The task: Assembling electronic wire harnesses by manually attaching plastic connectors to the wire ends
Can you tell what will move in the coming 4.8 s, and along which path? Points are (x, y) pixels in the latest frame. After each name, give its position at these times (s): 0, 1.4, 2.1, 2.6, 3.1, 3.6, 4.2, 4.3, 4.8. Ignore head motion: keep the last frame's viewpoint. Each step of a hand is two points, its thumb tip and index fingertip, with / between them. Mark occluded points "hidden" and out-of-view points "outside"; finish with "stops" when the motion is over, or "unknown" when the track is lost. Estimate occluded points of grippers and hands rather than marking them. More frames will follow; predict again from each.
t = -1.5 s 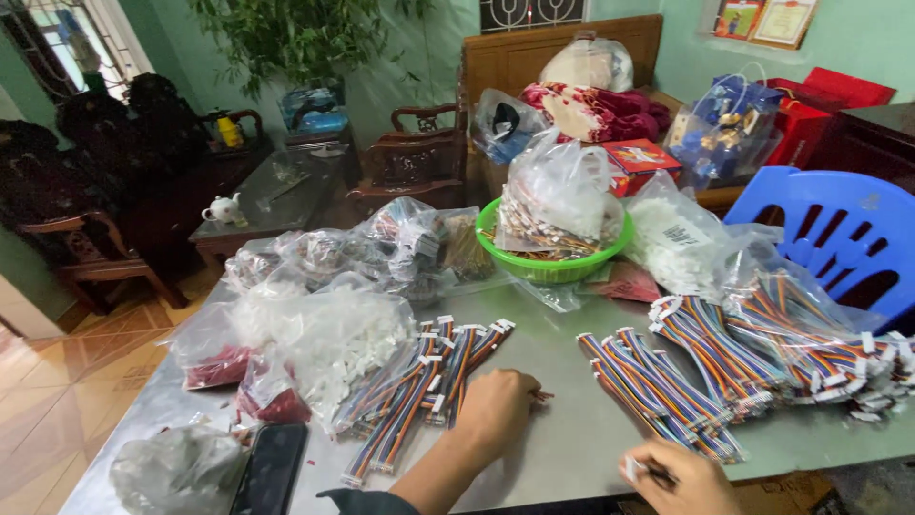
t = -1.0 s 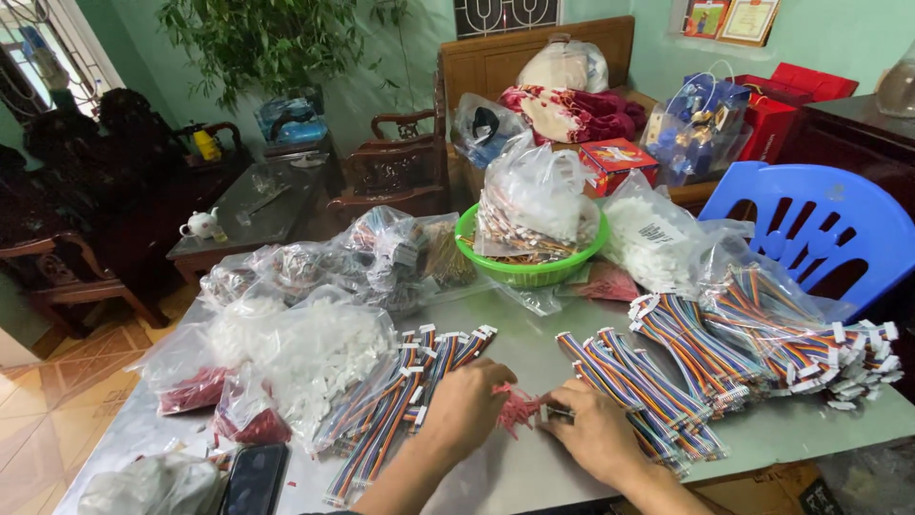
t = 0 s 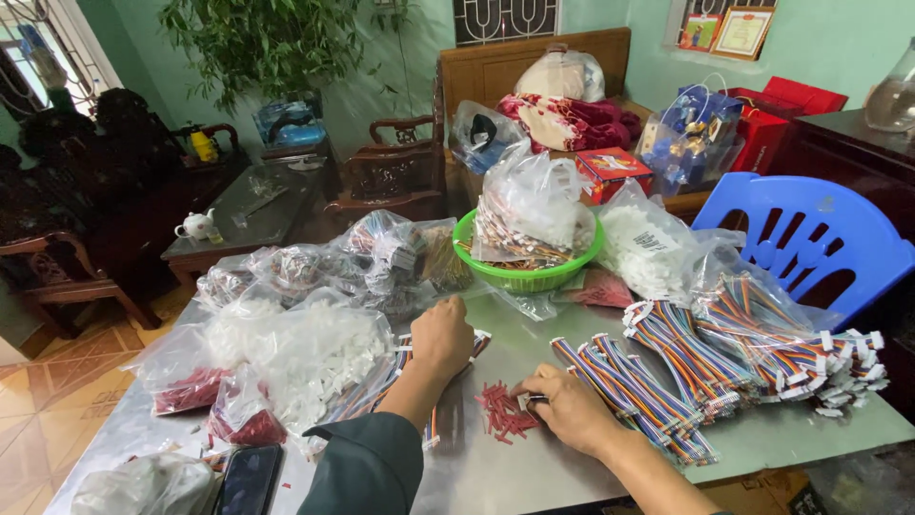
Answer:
small white connector tool with black wires: (533, 401) (537, 453) (537, 459) (530, 473) (521, 482) (512, 466) (565, 440) (599, 401) (545, 408)
rainbow ribbon cable: (446, 375) (500, 426) (549, 410) (559, 431) (537, 448) (552, 449) (542, 440) (588, 396) hidden
left hand: (452, 326)/(457, 320) (467, 408)/(468, 398) (487, 444)/(490, 425) (499, 455)/(503, 439) (495, 462)/(504, 448) (502, 472)/(502, 460) (489, 437)/(489, 425) (461, 395)/(459, 379) (431, 365)/(429, 360)
right hand: (538, 406)/(512, 396) (522, 452)/(500, 436) (537, 465)/(507, 422) (514, 469)/(498, 443) (507, 486)/(489, 437) (516, 472)/(536, 483) (554, 453)/(564, 450) (588, 415)/(593, 417) (539, 412)/(530, 409)

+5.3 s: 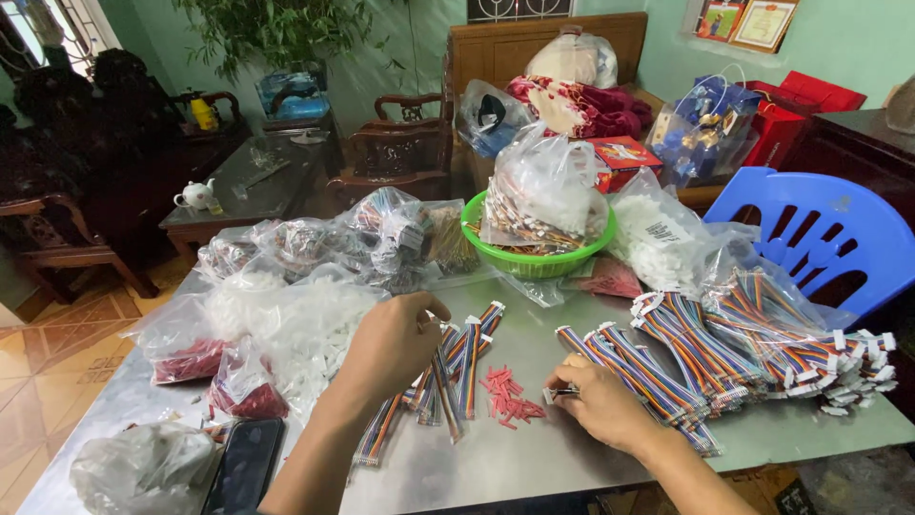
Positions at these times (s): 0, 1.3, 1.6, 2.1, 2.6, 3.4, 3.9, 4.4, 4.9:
small white connector tool with black wires: (559, 393) (537, 431) (538, 449) (525, 467) (526, 449) (509, 439) (553, 409) (562, 385) (551, 375)
rainbow ribbon cable: (442, 381) (553, 404) (559, 413) (558, 443) (562, 437) (554, 426) (558, 408) (602, 397) (647, 385)
left hand: (422, 331)/(445, 323) (478, 432)/(477, 415) (488, 437)/(490, 424) (501, 443)/(509, 428) (503, 447)/(503, 436) (500, 442)/(498, 434) (492, 402)/(493, 390) (389, 353)/(399, 346) (379, 318)/(389, 325)
right hand: (554, 403)/(547, 396) (509, 433)/(495, 422) (528, 445)/(505, 409) (522, 454)/(497, 424) (520, 449)/(543, 464) (511, 449)/(517, 455) (553, 420)/(556, 412) (561, 393)/(552, 389) (543, 384)/(543, 385)

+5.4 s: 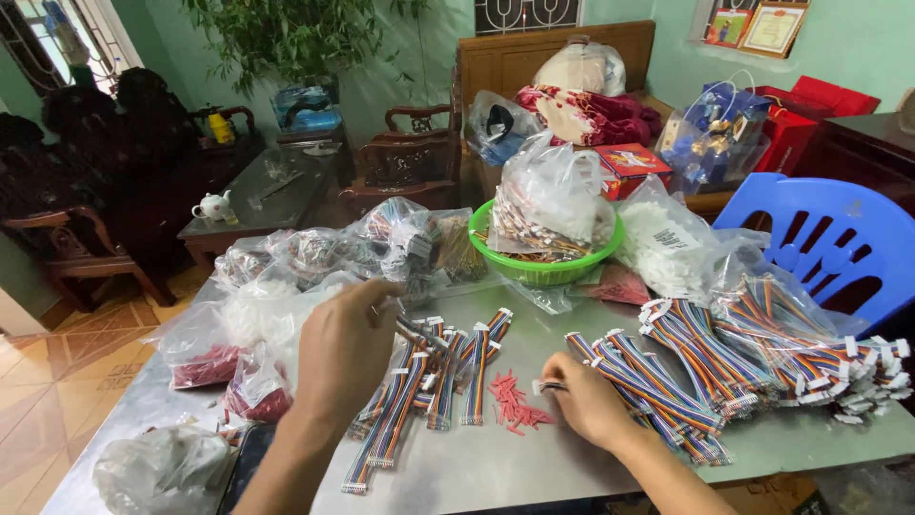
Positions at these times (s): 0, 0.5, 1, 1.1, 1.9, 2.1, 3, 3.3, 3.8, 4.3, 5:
small white connector tool with black wires: (548, 386) (573, 425) (554, 447) (543, 457) (538, 444) (540, 445) (516, 440) (559, 413) (626, 370) (537, 388) (552, 393)
rainbow ribbon cable: (417, 333) (531, 391) (573, 415) (571, 413) (567, 427) (567, 433) (548, 416) (549, 409) (645, 395) hidden hidden
rainbow ribbon cable: hidden hidden hidden hidden hidden hidden hidden hidden hidden (400, 387) (457, 345)
left hand: (388, 308)/(405, 294) (477, 411)/(478, 396) (505, 437)/(506, 418) (507, 438)/(507, 420) (510, 445)/(512, 430) (510, 448)/(512, 436) (506, 447)/(504, 437) (495, 430)/(495, 420) (414, 367)/(412, 350) (398, 348)/(410, 340) (407, 323)/(422, 315)
right hand: (550, 389)/(546, 383) (550, 423)/(532, 410) (549, 450)/(521, 409) (541, 452)/(516, 419) (532, 444)/(552, 460) (534, 449)/(557, 464) (519, 454)/(535, 468) (525, 448)/(534, 431) (612, 383)/(639, 376) (527, 398)/(528, 396) (557, 398)/(553, 396)

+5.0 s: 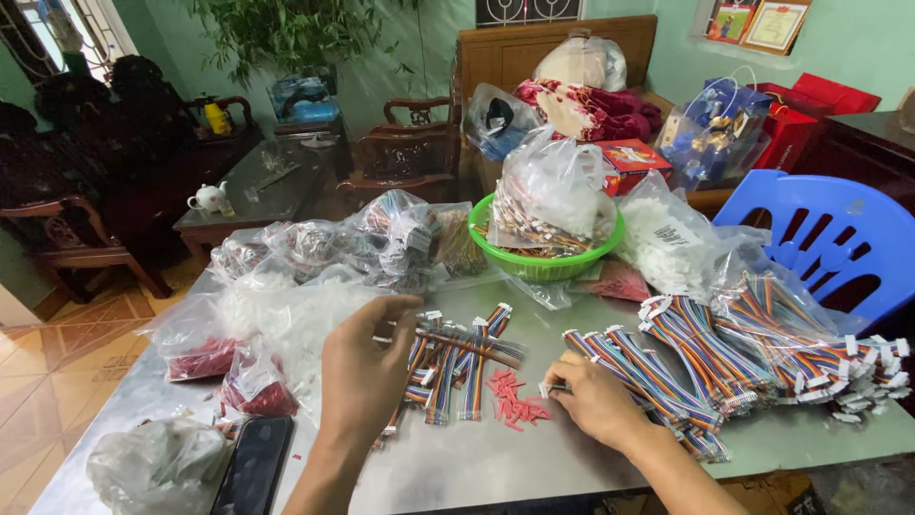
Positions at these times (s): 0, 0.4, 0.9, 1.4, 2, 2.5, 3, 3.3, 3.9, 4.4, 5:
small white connector tool with black wires: (553, 388) (558, 398) (557, 427) (538, 447) (522, 460) (526, 440) (519, 440) (537, 413) (565, 371) (551, 395) (598, 393)
rainbow ribbon cable: (460, 339) (487, 369) (562, 399) (563, 408) (551, 424) (557, 424) (555, 419) (560, 424) (603, 403) (641, 384) (641, 384)
rainbow ribbon cable: hidden hidden (374, 421) (374, 421) (374, 421) (374, 421) (374, 421) (374, 421) (383, 408) (392, 397) (501, 379)
left hand: (410, 315)/(425, 308) (441, 387)/(444, 366) (497, 427)/(498, 408) (499, 430)/(501, 415) (504, 435)/(511, 424) (513, 446)/(513, 433) (508, 443)/(506, 432) (501, 436)/(502, 425) (388, 377)/(395, 367) (386, 352)/(400, 348) (433, 350)/(441, 339)
right hand: (558, 393)/(554, 390) (556, 404)/(531, 391) (525, 428)/(523, 419) (534, 451)/(517, 416) (525, 447)/(497, 416) (526, 445)/(544, 457) (521, 447)/(533, 456) (521, 457)/(537, 396) (563, 383)/(556, 381) (561, 388)/(555, 388) (590, 398)/(567, 382)

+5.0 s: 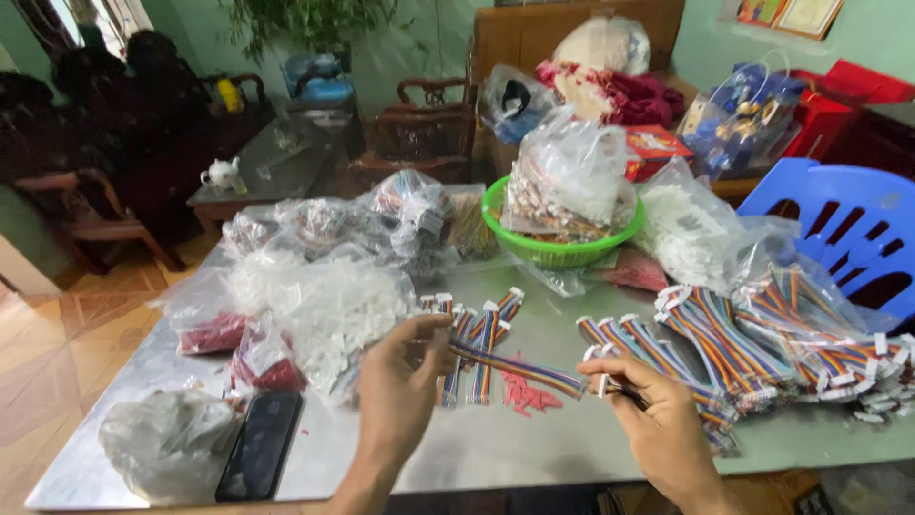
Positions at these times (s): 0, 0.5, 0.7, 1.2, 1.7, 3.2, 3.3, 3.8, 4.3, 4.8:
small white connector tool with black wires: (613, 386) (597, 403) (564, 427) (544, 447) (552, 426) (540, 425) (541, 425) (533, 429) (549, 424) (555, 436)
rainbow ribbon cable: (515, 368) (521, 376) (564, 399) (580, 400) (553, 446) (562, 488) (559, 489) (565, 490) (557, 465) (585, 425)
left hand: (445, 335)/(453, 324) (459, 392)/(461, 370) (499, 412)/(502, 397) (508, 422)/(510, 408) (514, 429)/(521, 418) (515, 437)/(508, 424) (515, 438)/(506, 426) (519, 439)/(512, 429) (502, 435)/(504, 422) (510, 429)/(509, 417)
right hand: (605, 391)/(581, 373) (566, 405)/(555, 388) (530, 427)/(522, 412) (537, 429)/(522, 401) (550, 432)/(543, 431) (518, 442)/(534, 452) (521, 441)/(535, 451) (522, 445)/(530, 455) (537, 433)/(528, 419) (542, 439)/(524, 406)

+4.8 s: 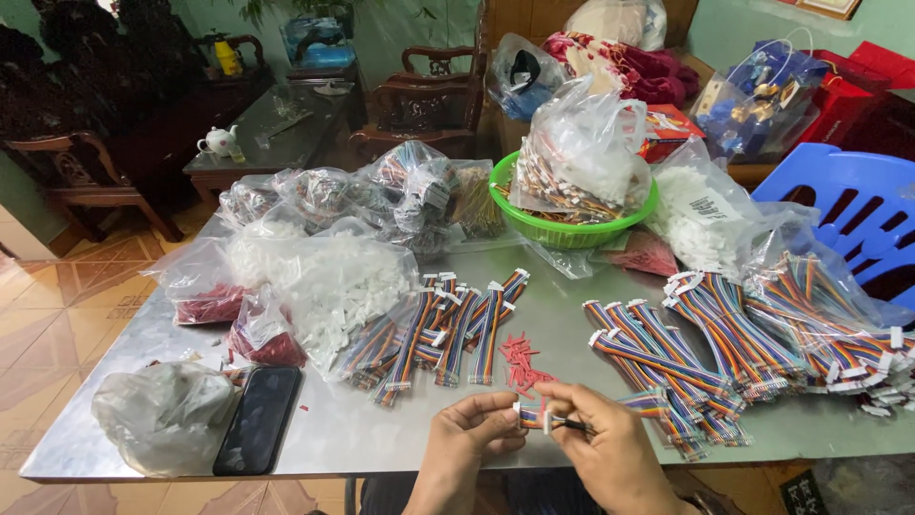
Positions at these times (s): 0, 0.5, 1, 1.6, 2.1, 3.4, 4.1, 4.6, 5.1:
small white connector tool with black wires: (562, 422) (540, 443) (550, 421) (548, 423) (538, 420) (612, 378) (581, 388) stops
rainbow ribbon cable: (593, 412) (575, 417) (583, 412) (585, 406) (573, 390) (591, 377) hidden hidden hidden
rainbow ribbon cable: hidden hidden hidden hidden hidden hidden (472, 351) (464, 340) (498, 303)
left hand: (516, 413)/(514, 400) (523, 413)/(529, 402) (527, 417)/(523, 407) (526, 417)/(521, 410) (530, 424)/(528, 414) (509, 368)/(500, 359) (498, 337)/(481, 317) (497, 307)/(490, 294) (520, 292)/(525, 288)
right hand: (548, 424)/(531, 391) (528, 428)/(520, 391) (549, 422)/(567, 434) (543, 423)/(562, 439) (541, 429)/(552, 440) (599, 391)/(601, 392) (574, 392)/(569, 383) (565, 393)/(566, 385) (564, 391)/(568, 388)

